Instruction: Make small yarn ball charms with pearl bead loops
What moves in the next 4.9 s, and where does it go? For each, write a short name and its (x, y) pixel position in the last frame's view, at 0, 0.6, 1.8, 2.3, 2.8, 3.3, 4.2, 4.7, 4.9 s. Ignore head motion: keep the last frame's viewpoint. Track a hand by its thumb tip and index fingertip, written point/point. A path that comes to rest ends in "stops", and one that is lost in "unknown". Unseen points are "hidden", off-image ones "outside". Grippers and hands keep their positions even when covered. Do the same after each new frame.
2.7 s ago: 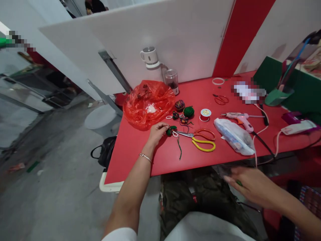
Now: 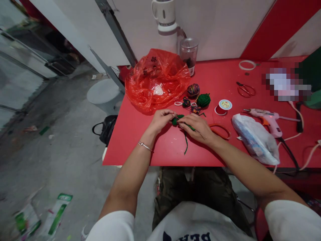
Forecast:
green yarn charm with pearl loop: (177, 120) (176, 120) (180, 114) (176, 117) (172, 119) (170, 120) (170, 120) (180, 120) (182, 119)
green-handled crochet hook: (191, 127) (191, 129) (195, 127) (194, 128) (194, 129) (194, 133) (200, 123) (199, 124) (201, 121)
left hand: (177, 116)/(177, 115) (176, 114)/(176, 116) (177, 113)/(175, 113) (178, 110)/(175, 113) (178, 109)/(174, 113) (176, 108)/(173, 113) (177, 109)/(173, 114) (180, 116)/(179, 113) (183, 122)/(181, 114)
right hand: (180, 125)/(177, 123) (180, 127)/(175, 123) (182, 124)/(176, 121) (181, 126)/(175, 120) (182, 128)/(174, 121) (180, 130)/(174, 124) (186, 119)/(180, 120) (184, 120)/(184, 117) (186, 119)/(184, 120)

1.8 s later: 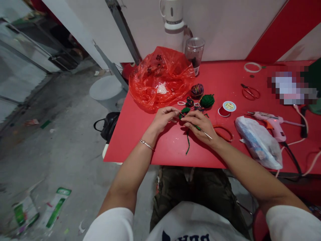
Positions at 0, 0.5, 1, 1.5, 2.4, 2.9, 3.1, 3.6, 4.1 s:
green yarn charm with pearl loop: (184, 114) (179, 117) (175, 118) (173, 119) (173, 120) (183, 119) (185, 119) (184, 118) (186, 117)
green-handled crochet hook: (198, 127) (197, 129) (197, 130) (196, 134) (203, 123) (202, 125) (204, 122) (206, 120) (203, 120)
left hand: (180, 113)/(178, 113) (181, 109)/(178, 112) (181, 108)/(177, 112) (180, 108)/(176, 113) (180, 109)/(176, 114) (184, 116)/(182, 113) (186, 122)/(184, 113) (187, 121)/(184, 113) (190, 124)/(186, 114)
right hand: (185, 124)/(179, 120) (184, 126)/(178, 119) (184, 128)/(178, 121) (183, 129)/(177, 124) (190, 119)/(183, 119) (188, 120)/(187, 117) (189, 119)/(187, 120) (190, 120)/(190, 122) (189, 119)/(190, 124)

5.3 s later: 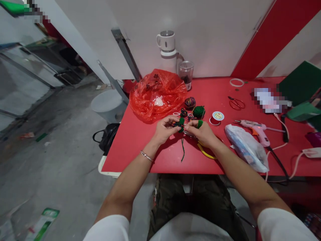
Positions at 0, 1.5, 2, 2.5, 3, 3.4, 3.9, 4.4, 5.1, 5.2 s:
green yarn charm with pearl loop: (180, 125) (179, 131) (178, 129) (181, 132) (183, 133) stops
left hand: (182, 129)/(178, 123) (181, 127)/(179, 124) (180, 126)/(179, 122) (181, 127)/(181, 126) (183, 130)/(182, 130) (181, 133)/(182, 132) (181, 133)/(181, 133) (182, 132)/(182, 132) (186, 143)/(185, 131) (185, 139)/(183, 133)
right hand: (184, 127)/(186, 131) (184, 124)/(184, 126) (184, 127)/(182, 128) (184, 126)/(183, 127) (186, 125)/(184, 125) (187, 124)/(185, 123) (188, 124)/(185, 123) (206, 115)/(192, 123) (191, 118)/(189, 129) (193, 116)/(190, 128)

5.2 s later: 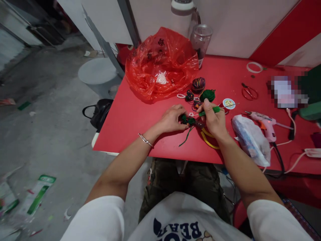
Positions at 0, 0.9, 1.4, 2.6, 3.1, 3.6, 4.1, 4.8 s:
green yarn charm with pearl loop: (187, 120) (182, 108) (182, 106) (182, 106) (183, 105) (181, 105) (184, 109) (183, 112)
left hand: (188, 126)/(186, 119) (188, 116)/(179, 107) (187, 113)/(181, 105) (186, 112)/(184, 104) (186, 110)/(185, 102) (183, 108)/(184, 102) (184, 114)/(187, 105) (182, 114)/(183, 111)
right hand: (206, 99)/(197, 114) (199, 105)/(193, 108) (199, 106)/(192, 107) (199, 106)/(192, 108) (203, 105)/(195, 108) (203, 105)/(195, 110) (197, 106)/(192, 97) (194, 109)/(194, 105)

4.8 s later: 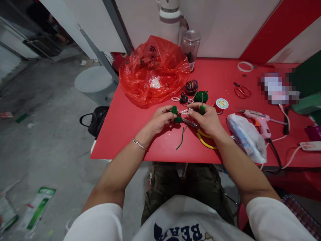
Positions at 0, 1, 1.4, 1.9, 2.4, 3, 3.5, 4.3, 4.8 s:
green yarn charm with pearl loop: (177, 114) (178, 114) (176, 115) (179, 112) (176, 113) (178, 110) stops
green-handled crochet hook: (202, 109) (207, 107) (199, 111) (192, 112) stops
pink hot glue gun: (258, 119) (258, 119) (258, 119) (258, 119) (258, 119) (301, 107) (207, 96) (205, 100) (203, 100)
left hand: (177, 117)/(177, 114) (177, 117)/(178, 114) (176, 116)/(175, 115) (179, 116)/(179, 112) (181, 109)/(179, 112) (180, 116)/(181, 109) (178, 114)/(178, 104) (180, 114)/(177, 105) (180, 114)/(180, 107)
right hand: (187, 111)/(187, 107) (191, 106)/(191, 103) (189, 108)/(187, 106) (201, 108)/(195, 104) (258, 126)/(266, 131) (283, 129)/(285, 126) (203, 107)/(214, 99) (204, 110)/(211, 103) (203, 111)/(210, 103)

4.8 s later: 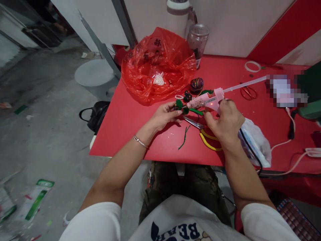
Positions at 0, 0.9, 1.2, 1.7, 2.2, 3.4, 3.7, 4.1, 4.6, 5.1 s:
green yarn charm with pearl loop: (182, 106) (182, 106) (181, 105) (181, 106) (182, 105) (175, 101) stops
pink hot glue gun: (208, 100) (213, 99) (214, 98) (211, 99) (209, 100) (209, 104) (207, 104) (202, 107) stops
left hand: (184, 113)/(184, 106) (184, 113)/(184, 106) (183, 110)/(182, 104) (184, 112)/(183, 106) (184, 111)/(183, 105) (184, 105)/(174, 102) (184, 104)/(172, 101) (183, 104)/(171, 101) (184, 105)/(174, 101) (181, 107)/(176, 99)
right hand: (208, 111)/(215, 103) (211, 110)/(218, 104) (212, 109)/(220, 104) (209, 110)/(217, 104) (207, 110)/(215, 106) (202, 109)/(209, 106) (201, 110)/(206, 108) (199, 112)/(204, 107) stops

